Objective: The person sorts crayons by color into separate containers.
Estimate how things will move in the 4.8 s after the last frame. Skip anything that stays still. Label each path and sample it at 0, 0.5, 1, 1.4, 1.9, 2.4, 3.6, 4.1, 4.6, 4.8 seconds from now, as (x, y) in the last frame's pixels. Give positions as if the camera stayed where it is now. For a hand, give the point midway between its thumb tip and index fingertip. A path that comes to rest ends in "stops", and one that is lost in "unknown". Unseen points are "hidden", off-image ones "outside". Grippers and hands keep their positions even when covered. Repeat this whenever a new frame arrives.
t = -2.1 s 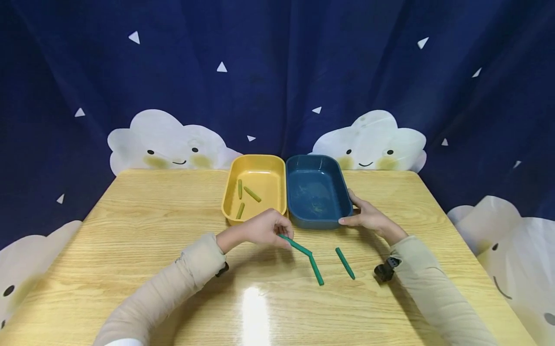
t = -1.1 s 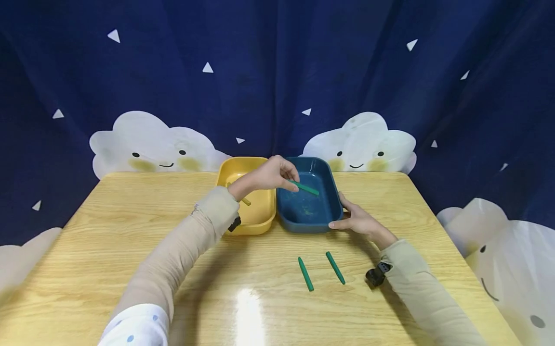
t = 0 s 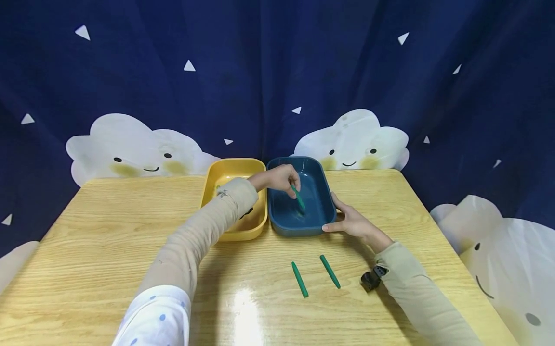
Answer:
left hand: (300, 195) (298, 185) (295, 188) (293, 194) (288, 207) (292, 232) (298, 264) (297, 269) stops

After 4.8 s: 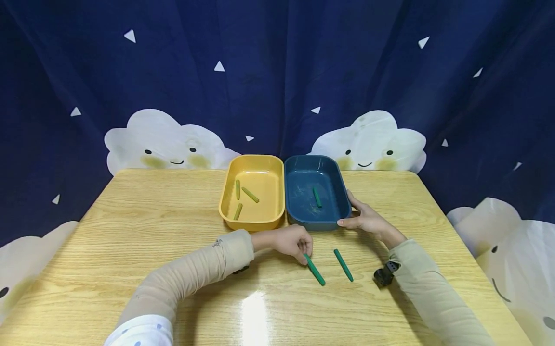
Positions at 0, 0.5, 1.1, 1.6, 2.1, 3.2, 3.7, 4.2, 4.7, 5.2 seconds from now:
green crayon: (314, 269) (317, 264) (318, 252) (319, 226) (317, 194) (309, 198) (303, 200) stops
left hand: (310, 260) (315, 255) (315, 243) (315, 218) (312, 188) (310, 188) (308, 184) (308, 191) (320, 208) (337, 237)

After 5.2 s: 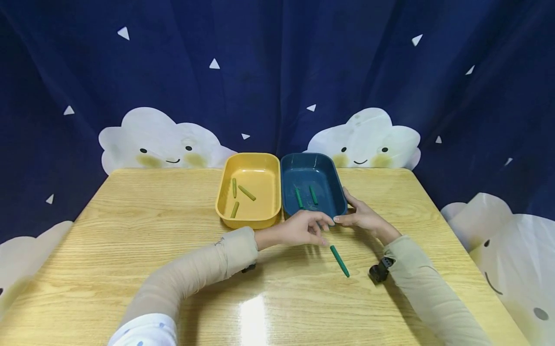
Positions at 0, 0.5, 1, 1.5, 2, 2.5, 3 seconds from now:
green crayon: (340, 260) (340, 260) (342, 257) (338, 260) (338, 249) (335, 232) (327, 201)
left hand: (333, 233) (340, 251) (332, 258) (330, 252) (327, 242) (324, 224) (317, 195)

